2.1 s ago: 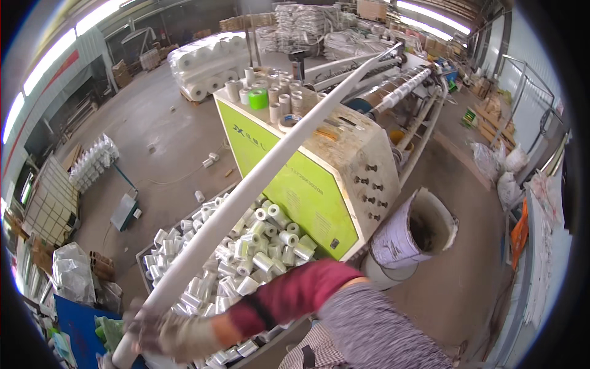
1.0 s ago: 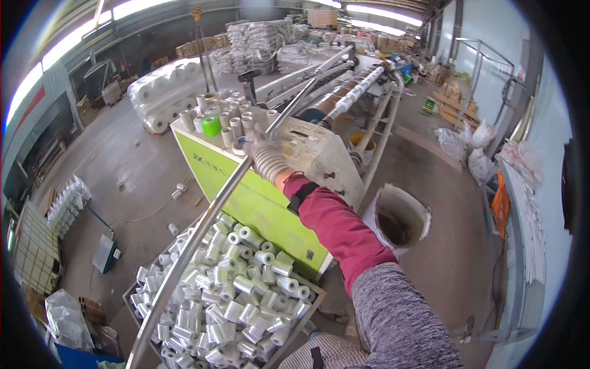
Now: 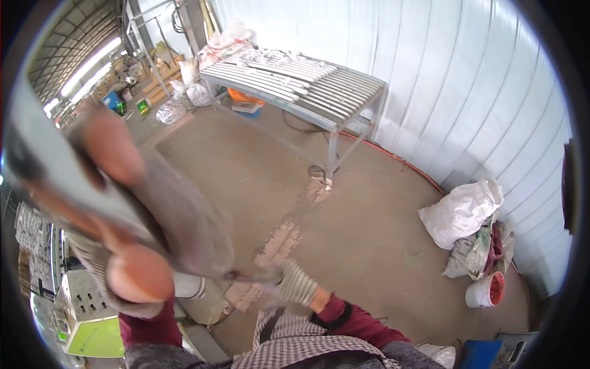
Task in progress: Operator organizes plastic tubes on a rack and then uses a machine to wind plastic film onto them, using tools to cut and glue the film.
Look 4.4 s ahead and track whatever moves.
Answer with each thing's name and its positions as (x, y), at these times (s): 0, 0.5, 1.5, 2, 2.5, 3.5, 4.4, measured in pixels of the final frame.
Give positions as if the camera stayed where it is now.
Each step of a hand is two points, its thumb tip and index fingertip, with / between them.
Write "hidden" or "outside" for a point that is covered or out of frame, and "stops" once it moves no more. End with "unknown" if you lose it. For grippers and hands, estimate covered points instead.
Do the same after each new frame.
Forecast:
long metal rod: (124, 212) (321, 130) (360, 137) (338, 125) (340, 120) hidden hidden
left hand: (58, 262)/(77, 139) (305, 78)/(302, 84) (369, 132)/(366, 137) (357, 143)/(351, 148) (365, 265)/(362, 270) (157, 212)/(155, 217) (132, 262)/(125, 273)
right hand: (256, 287)/(255, 276) (421, 241)/(425, 241) (456, 200)/(458, 200) (361, 134)/(362, 135) (397, 155)/(398, 158) (197, 139)/(196, 140) (60, 284)/(58, 286)

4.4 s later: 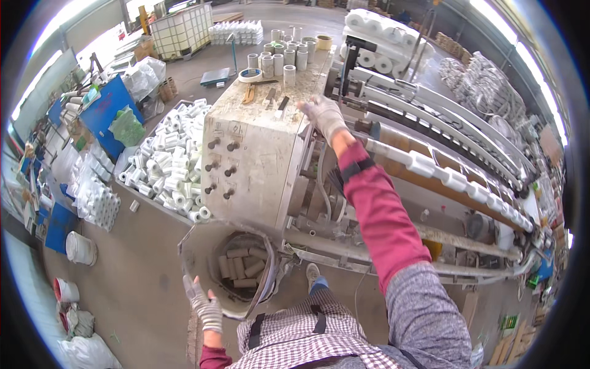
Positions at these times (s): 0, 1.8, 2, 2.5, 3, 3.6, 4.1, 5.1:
long white core tube: (442, 125) (431, 89) (456, 84) (443, 69) (449, 89) (449, 89) (449, 89) hidden
left hand: (211, 293)/(197, 276) (199, 187)/(203, 187) (193, 194)/(191, 192) (187, 187)/(188, 187) (197, 173)/(197, 173) (269, 133)/(268, 140) (494, 207)/(498, 202) (529, 185)/(526, 179)
right hand: (302, 109)/(314, 98) (416, 90)/(415, 88) (404, 69)/(401, 72) (394, 54)/(391, 57) (399, 66)/(390, 60) (460, 224)/(449, 223) (494, 319)/(487, 317) (520, 304)/(518, 304)

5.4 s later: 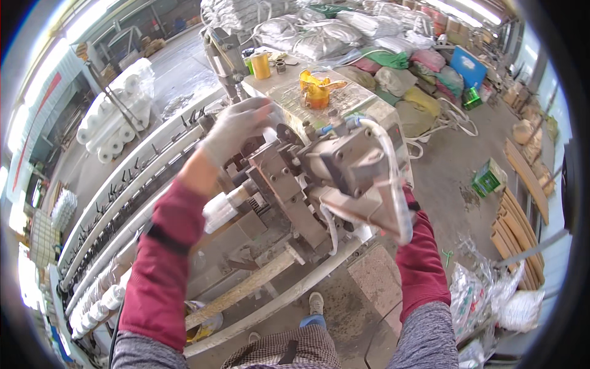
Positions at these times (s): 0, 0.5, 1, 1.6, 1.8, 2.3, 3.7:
yellow glue cup: (315, 91) (309, 91) (234, 116) (175, 322) (169, 323) (144, 267) (90, 260)
wooden glue brush: (332, 86) (325, 86) (253, 109) (179, 336) (156, 334) (139, 271) (146, 216)
left hand: (257, 108)/(261, 103) (294, 83)/(298, 94) (206, 143)/(217, 145) (164, 352)/(171, 349) (157, 352)/(163, 348) (127, 295)/(133, 291) (84, 275)/(90, 276)
right hand: (358, 149)/(359, 130) (324, 137)/(324, 119) (347, 182)/(344, 167) (177, 353)/(160, 345) (142, 351)/(137, 345) (110, 276)/(112, 275) (122, 224)/(122, 221)

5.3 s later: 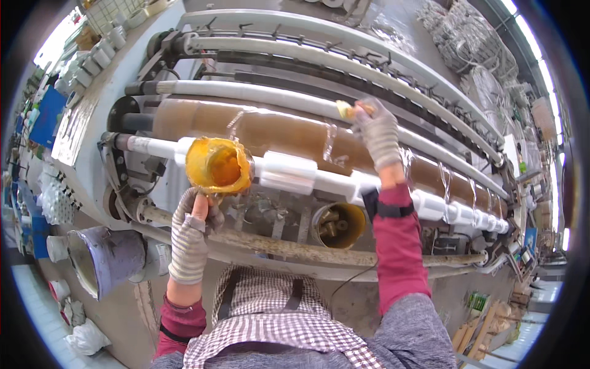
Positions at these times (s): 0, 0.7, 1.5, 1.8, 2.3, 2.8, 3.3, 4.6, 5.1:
yellow glue cup: (219, 166) (77, 113) (74, 101) stops
wooden glue brush: (355, 111) (107, 58) hidden hidden hidden hidden hidden hidden hidden
shaft of empty white cores: (387, 127) (387, 127) (387, 127) (387, 127) (387, 127) (307, 101) (421, 133) (398, 137) (474, 170)
left hand: (201, 195)/(207, 201) (68, 129)/(74, 133) (84, 116)/(82, 107) (229, 132)/(241, 126) (327, 128)/(338, 125) (276, 98)/(285, 83) (372, 148)/(386, 141) (398, 116)/(384, 118) (485, 154)/(487, 143)
right hand: (355, 106)/(355, 103) (111, 49)/(116, 44) (121, 135)/(128, 123) (215, 213)/(218, 204) (313, 229)/(312, 221) (319, 120)/(325, 105) (405, 146)/(406, 131) (420, 135)/(417, 131) (496, 231)/(494, 227)

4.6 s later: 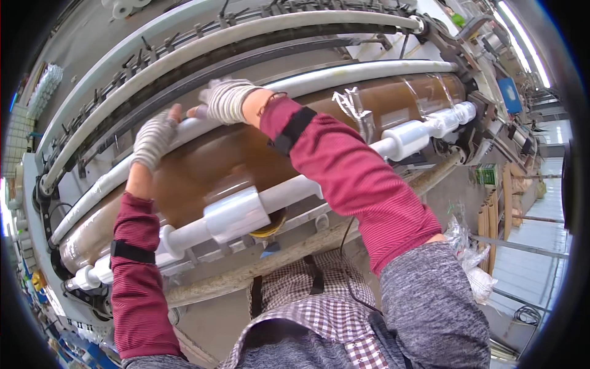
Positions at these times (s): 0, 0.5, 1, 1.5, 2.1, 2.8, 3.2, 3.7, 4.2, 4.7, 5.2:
shaft of empty white cores: (192, 127) (330, 84) (330, 84) (310, 81) (314, 80) (441, 61) (377, 68) (308, 86) (176, 120) (142, 113) (204, 79)
left hand: (175, 106)/(172, 115) (346, 38)/(340, 19) (390, 18)/(387, 11) (342, 85)/(342, 72) (296, 48)/(286, 39) (412, 47)/(415, 45) (386, 44)/(377, 39) (391, 57)/(375, 62) (275, 311)/(259, 306) (206, 359)/(200, 354) (109, 348)/(106, 346)
right hand: (196, 112)/(210, 98) (449, 151)/(444, 144) (410, 93)/(404, 82) (364, 66)/(369, 69) (408, 53)/(403, 40) (455, 68)/(454, 58) (415, 69)/(413, 70) (407, 54)/(405, 43) (292, 61)/(297, 56) (208, 76)/(240, 66) (60, 266)/(56, 261)

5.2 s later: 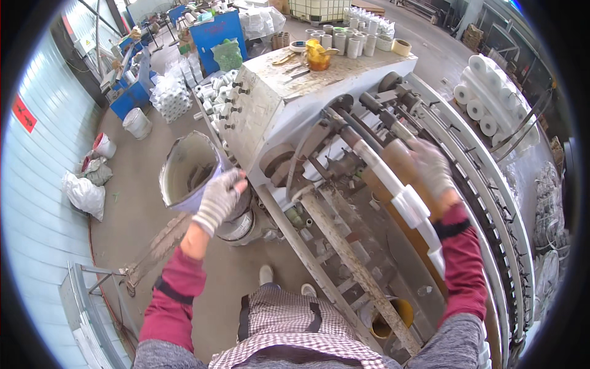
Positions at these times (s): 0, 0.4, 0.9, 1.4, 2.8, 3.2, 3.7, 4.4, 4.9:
small black-handled blade: (297, 76) (303, 73) (301, 136) (296, 265) hidden hidden outside outside hidden
shaft of wound film rolls: (442, 266) (442, 266) (442, 266) (442, 266) (412, 351) (389, 337) (359, 324) (417, 359) outside
left hand: (244, 184)/(243, 175) (250, 96)/(245, 92) (249, 109)/(251, 89) (292, 250)/(300, 248) (403, 256)/(405, 245) (372, 228)/(372, 217) (310, 166)/(309, 153) unknown
right hand: (412, 153)/(409, 143) (282, 90)/(295, 78) (261, 100)/(254, 93) (304, 274)/(310, 265) (391, 232)/(387, 227) (443, 329)/(438, 323) outside outside unknown

